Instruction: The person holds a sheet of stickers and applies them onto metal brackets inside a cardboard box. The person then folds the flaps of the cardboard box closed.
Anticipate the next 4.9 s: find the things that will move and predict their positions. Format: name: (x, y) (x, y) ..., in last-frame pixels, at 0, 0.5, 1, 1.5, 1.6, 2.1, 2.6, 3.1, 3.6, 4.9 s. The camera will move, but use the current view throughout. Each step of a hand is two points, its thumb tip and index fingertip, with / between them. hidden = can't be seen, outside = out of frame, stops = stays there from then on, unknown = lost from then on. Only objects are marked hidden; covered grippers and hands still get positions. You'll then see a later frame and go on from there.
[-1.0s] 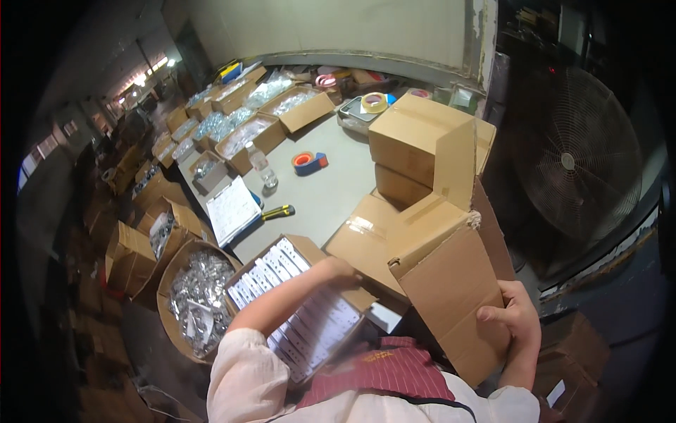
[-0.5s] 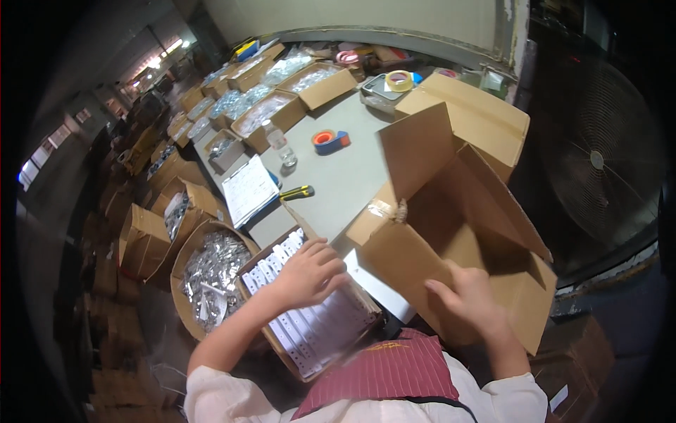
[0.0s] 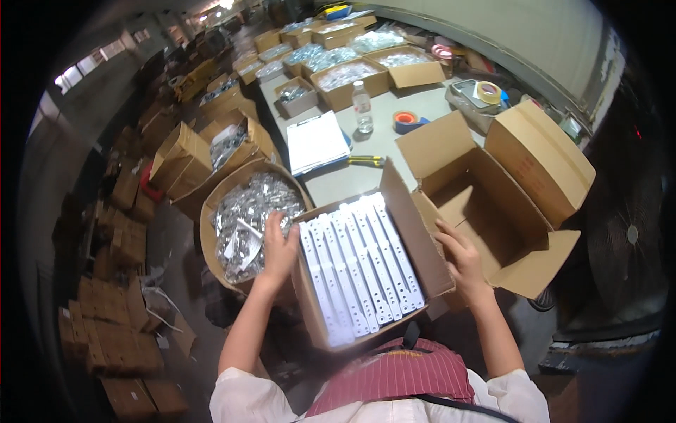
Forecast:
left hand: (295, 228)/(283, 214) (287, 243)/(284, 237) (313, 329)/(318, 320) (348, 366)/(352, 361) (344, 370)/(352, 364) (346, 345)/(353, 313) (297, 211)/(298, 221) (334, 277)/(333, 234) unknown
right hand: (440, 250)/(438, 233) (414, 328)/(429, 307) (424, 321)/(436, 307) (434, 318)/(424, 323) (438, 322)/(425, 325) (388, 344)/(378, 315) (372, 333)/(364, 308) (376, 333)/(376, 298) (453, 245)/(459, 223) (366, 239)/(367, 228)

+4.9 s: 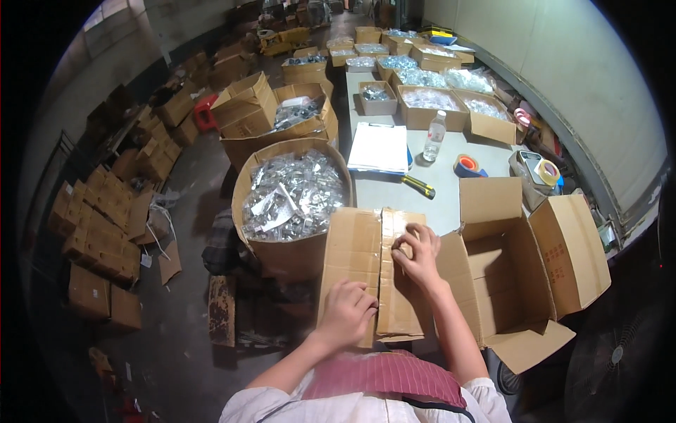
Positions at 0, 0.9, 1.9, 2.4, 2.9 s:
cardboard box of white metal brackets: (375, 275) (378, 277) (378, 279) (381, 275) (331, 306)
left hand: (375, 310)/(374, 304) (387, 343)/(384, 308) (346, 289)/(342, 264) (349, 271)/(345, 255) (287, 327)/(288, 295)
right hand: (394, 255)/(399, 245) (375, 221)/(389, 215) (413, 276)/(413, 263) (422, 278)/(410, 266) (379, 328)/(391, 263)

